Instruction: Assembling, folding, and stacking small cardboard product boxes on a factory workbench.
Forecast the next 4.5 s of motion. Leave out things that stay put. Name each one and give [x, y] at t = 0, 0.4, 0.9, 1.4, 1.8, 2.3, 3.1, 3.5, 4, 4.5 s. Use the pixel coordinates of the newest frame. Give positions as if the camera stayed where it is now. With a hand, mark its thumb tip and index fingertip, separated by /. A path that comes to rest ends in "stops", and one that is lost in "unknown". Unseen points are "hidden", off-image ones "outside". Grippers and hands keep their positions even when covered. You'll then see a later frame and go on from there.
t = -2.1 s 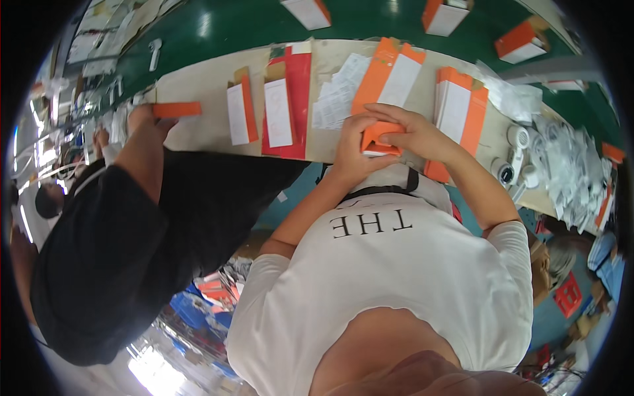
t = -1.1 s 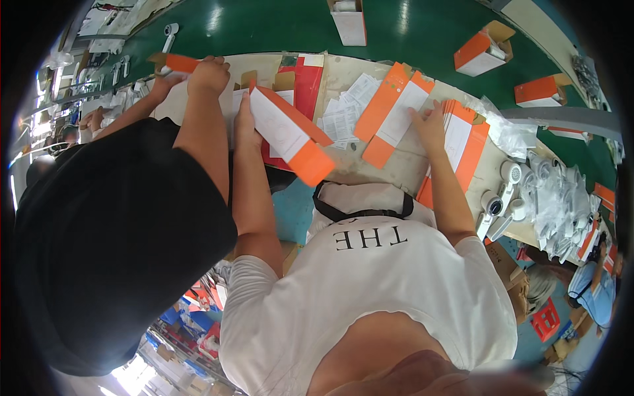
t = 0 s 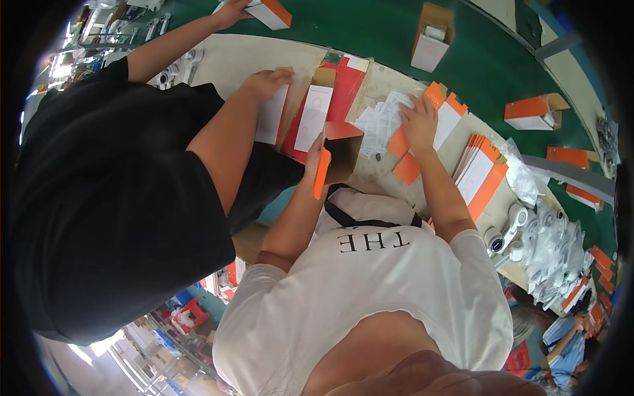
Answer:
orange and white cardboard box: [337, 156] [349, 149] [346, 135] [345, 163] [377, 155] [272, 68] [260, 111] stops
orange and white cardboard box: [480, 180] [480, 180] [480, 180] [480, 180] [480, 180] [480, 180] [441, 172] [399, 157] [374, 163] [372, 159]
left hand: [333, 138]/[337, 135] [328, 135]/[337, 131] [327, 131]/[337, 125] [335, 133]/[349, 135] [372, 187]/[378, 148] [284, 93]/[254, 75] [428, 173]/[440, 144] [390, 157]/[394, 122] [376, 175]/[369, 141] [383, 174]/[369, 141]
right hand: [403, 113]/[405, 102] [399, 116]/[399, 106] [414, 115]/[413, 104] [381, 201]/[363, 181] [394, 176]/[404, 159] [396, 365]/[369, 352] [464, 167]/[473, 152] [413, 176]/[420, 135] [405, 157]/[395, 128] [388, 165]/[379, 145]

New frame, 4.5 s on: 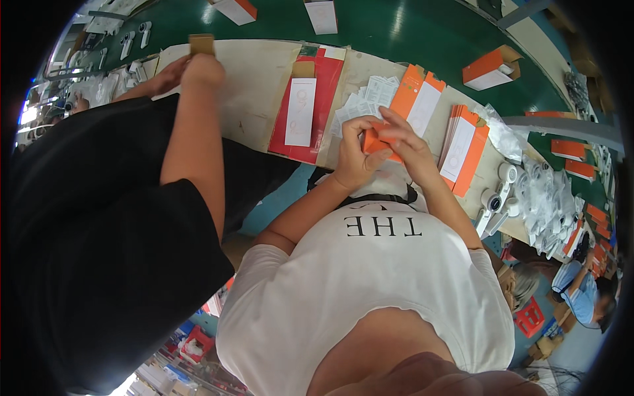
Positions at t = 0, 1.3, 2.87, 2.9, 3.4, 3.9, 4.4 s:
orange and white cardboard box: [380, 142] [391, 147] [391, 118] [390, 119] [269, 97] [257, 102] [257, 102]
orange and white cardboard box: [464, 151] [464, 151] [464, 151] [464, 151] [456, 156] [420, 143] [406, 143]
left hand: [391, 154]/[370, 126] [401, 165]/[389, 127] [351, 153]/[350, 116] [351, 151]/[350, 113] [287, 92]/[269, 76] [418, 155]/[422, 136] [401, 161]/[411, 129]
right hand: [394, 145]/[380, 128] [395, 136]/[378, 117] [377, 147]/[371, 128] [374, 150]/[368, 130] [472, 157]/[477, 154] [439, 127]/[444, 108] [419, 133]/[420, 105]

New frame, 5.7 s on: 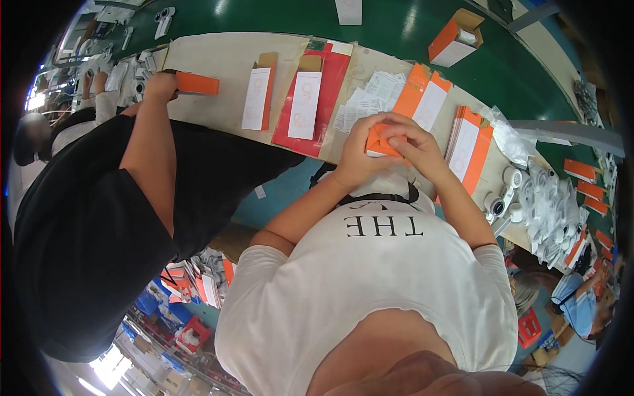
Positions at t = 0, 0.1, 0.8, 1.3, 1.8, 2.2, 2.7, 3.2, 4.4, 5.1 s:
orange and white cardboard box: [384, 141] [388, 142] [382, 138] [334, 117] [367, 139] [390, 118] [280, 77] [268, 90] stops
orange and white cardboard box: [468, 150] [468, 150] [468, 150] [468, 150] [468, 150] [468, 150] [462, 159] [430, 120] [384, 148] [392, 148]
white printed leaflet: hidden hidden [387, 85] [381, 100] hidden hidden hidden hidden hidden hidden
left hand: [399, 162]/[381, 115] [400, 163]/[381, 115] [391, 157]/[375, 120] [303, 111]/[319, 107] [321, 113]/[335, 113] [348, 150]/[355, 110] [282, 90]/[257, 75] [412, 134]/[420, 113] [393, 151]/[377, 134] [404, 166]/[384, 131]
right hand: [394, 143]/[381, 125] [393, 140]/[383, 118] [399, 104]/[387, 94] [395, 92]/[393, 83] [398, 166]/[390, 155] [391, 135]/[383, 118] [481, 161]/[489, 159] [446, 119]/[447, 97] [393, 142]/[378, 122] [396, 149]/[384, 122]

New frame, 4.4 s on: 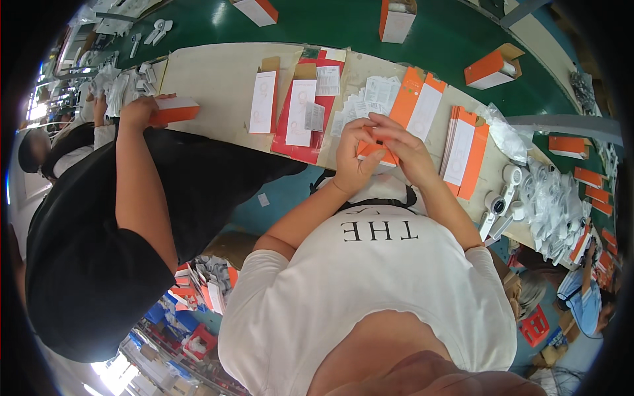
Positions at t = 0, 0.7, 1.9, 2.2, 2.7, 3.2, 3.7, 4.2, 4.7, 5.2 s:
orange and white cardboard box: [377, 151] [386, 151] [364, 128] [373, 144] [366, 116] [234, 97] [237, 105] stops
orange and white cardboard box: [465, 153] [465, 153] [465, 153] [465, 153] [465, 153] [459, 156] [474, 155] [429, 140] [394, 145] [384, 144]
left hand: [387, 154]/[371, 139] [400, 169]/[378, 135] [316, 120]/[335, 120] [321, 119]/[336, 121] [328, 129]/[340, 92] [243, 106]/[226, 111] [358, 112]/[356, 96] [393, 152]/[403, 135] [387, 155]/[382, 117] [364, 145]/[353, 108]
right hand: [387, 145]/[371, 127] [391, 152]/[378, 126] [401, 132]/[394, 121] [402, 181]/[388, 167] [398, 125]/[388, 124] [473, 167]/[482, 168] [493, 170]/[494, 165] [441, 134]/[439, 110] [411, 164]/[408, 116] [410, 135]/[390, 107]

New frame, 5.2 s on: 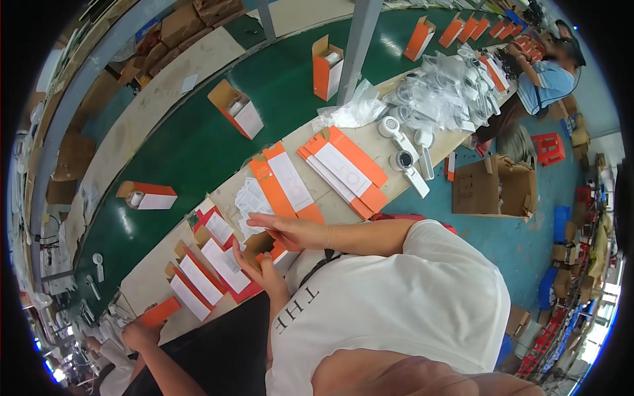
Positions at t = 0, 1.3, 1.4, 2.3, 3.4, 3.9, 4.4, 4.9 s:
orange and white cardboard box: [266, 249] [284, 236] [291, 235] [238, 258] [250, 251] [274, 246] [266, 221] [245, 227]
white printed leaflet: hidden hidden hidden [249, 196] [263, 247] hidden hidden hidden
left hand: [266, 254]/[237, 240] [312, 239]/[265, 217] [318, 239]/[274, 216] [195, 278]/[198, 264] [226, 250]/[240, 233] [235, 238]/[246, 227] [279, 241]/[255, 218] [264, 247]/[237, 249]
right hand: [271, 227]/[251, 217] [286, 233]/[264, 217] [294, 233]/[272, 224] [258, 191]/[252, 189] [276, 251]/[266, 247] [300, 246]/[284, 244] [276, 196]/[286, 201] [343, 155]/[348, 134]

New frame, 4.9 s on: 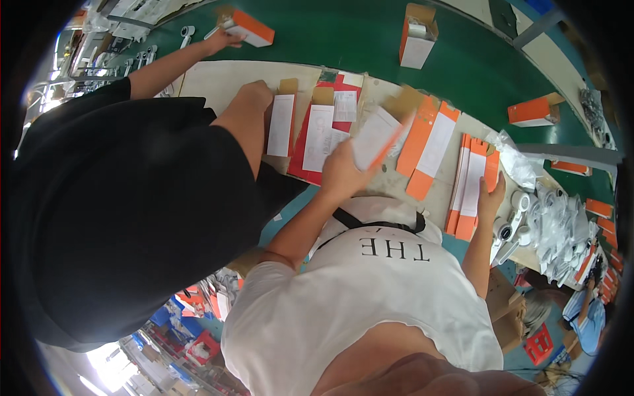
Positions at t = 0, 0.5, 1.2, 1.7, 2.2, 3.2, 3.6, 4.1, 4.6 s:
orange and white cardboard box: [380, 136] [294, 107] [285, 114] stops
orange and white cardboard box: [478, 184] [477, 185] [447, 165] [420, 180] [393, 174] [403, 184] [402, 187] [350, 161] [357, 143]
white printed leaflet: hidden hidden hidden hidden hidden hidden hidden [398, 115] [407, 131]
left hand: [374, 166]/[349, 140] [305, 130]/[274, 119] [439, 168]/[438, 133] [408, 221]/[405, 151] [385, 169]/[379, 140] [413, 205]/[396, 165] [411, 209]/[400, 170] [287, 136]/[300, 126] [324, 141]/[341, 135]
right hand: [483, 178]/[501, 171] [480, 188]/[501, 187] [475, 175]/[478, 161] [430, 172]/[425, 144] [417, 189]/[408, 147] [408, 184]/[398, 158] [412, 168]/[394, 153] [397, 132]/[396, 125] [420, 147]/[417, 142]

